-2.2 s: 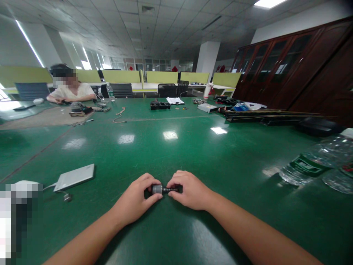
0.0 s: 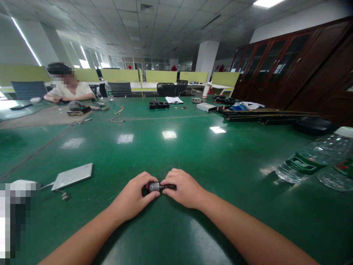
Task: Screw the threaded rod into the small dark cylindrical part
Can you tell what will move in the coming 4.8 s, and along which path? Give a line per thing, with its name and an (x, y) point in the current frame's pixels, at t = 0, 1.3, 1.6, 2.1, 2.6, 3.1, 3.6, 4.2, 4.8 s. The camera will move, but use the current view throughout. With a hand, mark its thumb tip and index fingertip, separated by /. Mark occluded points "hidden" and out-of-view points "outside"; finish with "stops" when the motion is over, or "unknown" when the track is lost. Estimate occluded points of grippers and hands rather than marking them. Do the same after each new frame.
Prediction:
small dark cylindrical part: (170, 187) (176, 185) (183, 180) (182, 181) (168, 186) (170, 187) (169, 187) (171, 187) (176, 186)
right hand: (163, 192)/(159, 187) (170, 190)/(167, 188) (180, 185)/(177, 183) (179, 187)/(176, 185) (164, 191)/(161, 188) (163, 191)/(159, 188) (163, 192)/(160, 188) (164, 192)/(162, 189) (169, 190)/(166, 187)

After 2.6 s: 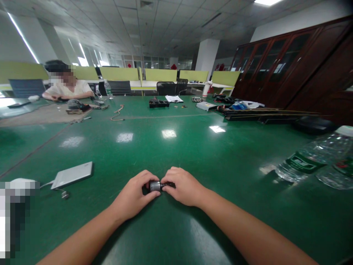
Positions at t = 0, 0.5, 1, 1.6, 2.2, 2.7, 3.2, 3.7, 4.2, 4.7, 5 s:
small dark cylindrical part: (169, 185) (171, 185) (170, 186) (172, 186) (177, 184) (185, 179) (171, 184) (170, 186) (171, 186) (172, 186) (174, 186)
right hand: (165, 189)/(162, 187) (164, 189)/(160, 186) (164, 191)/(161, 187) (165, 190)/(163, 187) (170, 189)/(167, 186) (181, 184)/(178, 183) (167, 189)/(163, 186) (164, 190)/(160, 187) (165, 191)/(161, 188) (167, 191)/(164, 188) (168, 190)/(165, 188)

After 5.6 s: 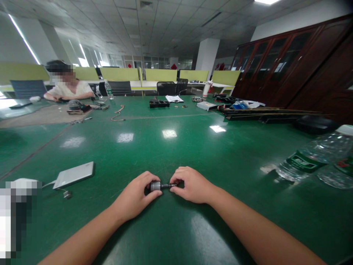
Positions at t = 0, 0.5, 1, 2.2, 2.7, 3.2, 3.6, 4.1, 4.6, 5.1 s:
small dark cylindrical part: (178, 184) (184, 181) (183, 182) (171, 187) (171, 186) (174, 187) (176, 186) (179, 184) (183, 183) (172, 187)
right hand: (172, 190)/(172, 187) (179, 186)/(178, 184) (178, 187)/(177, 185) (166, 192)/(162, 189) (165, 192)/(163, 189) (167, 192)/(165, 190) (169, 192)/(168, 189) (174, 191)/(174, 188) (179, 189)/(179, 187) (166, 192)/(162, 188)

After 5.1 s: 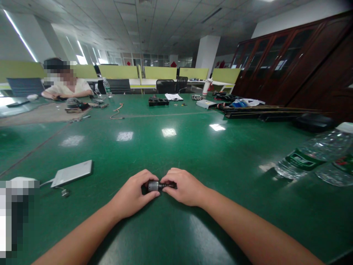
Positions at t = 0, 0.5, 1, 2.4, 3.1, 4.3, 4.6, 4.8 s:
small dark cylindrical part: (170, 185) (169, 186) (169, 185) (185, 177) (180, 180) (168, 183) stops
right hand: (164, 190)/(160, 187) (163, 189)/(160, 188) (163, 190)/(161, 187) (181, 182)/(178, 181) (174, 186)/(171, 184) (162, 187)/(159, 184) stops

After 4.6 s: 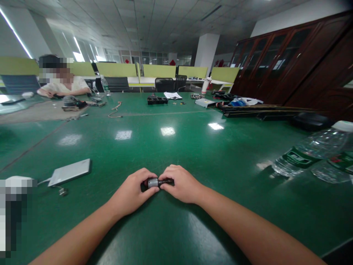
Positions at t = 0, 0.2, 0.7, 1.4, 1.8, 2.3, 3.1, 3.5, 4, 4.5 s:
small dark cylindrical part: (167, 182) (167, 181) (168, 181) (173, 180) (177, 179) (180, 176) (170, 181) stops
right hand: (161, 187)/(158, 183) (161, 187)/(158, 184) (163, 187)/(160, 184) (168, 186)/(164, 183) (171, 185)/(169, 182) (175, 183)/(172, 180) (164, 187)/(159, 184) stops

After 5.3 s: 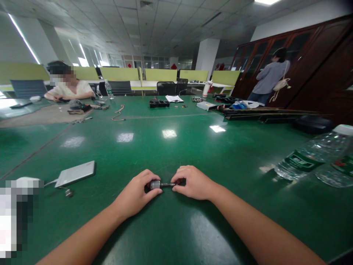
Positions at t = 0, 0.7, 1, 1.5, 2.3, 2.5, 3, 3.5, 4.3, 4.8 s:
small dark cylindrical part: (180, 183) (171, 185) (171, 185) (171, 185) (173, 185) (174, 185) (179, 183) (184, 178) (171, 184) (171, 185)
right hand: (174, 188)/(171, 186) (166, 191)/(161, 187) (165, 190)/(162, 187) (164, 190)/(162, 187) (168, 189)/(164, 187) (169, 189)/(165, 187) (173, 188)/(169, 187) (182, 181)/(178, 180) (164, 188)/(161, 185) (166, 190)/(163, 187)

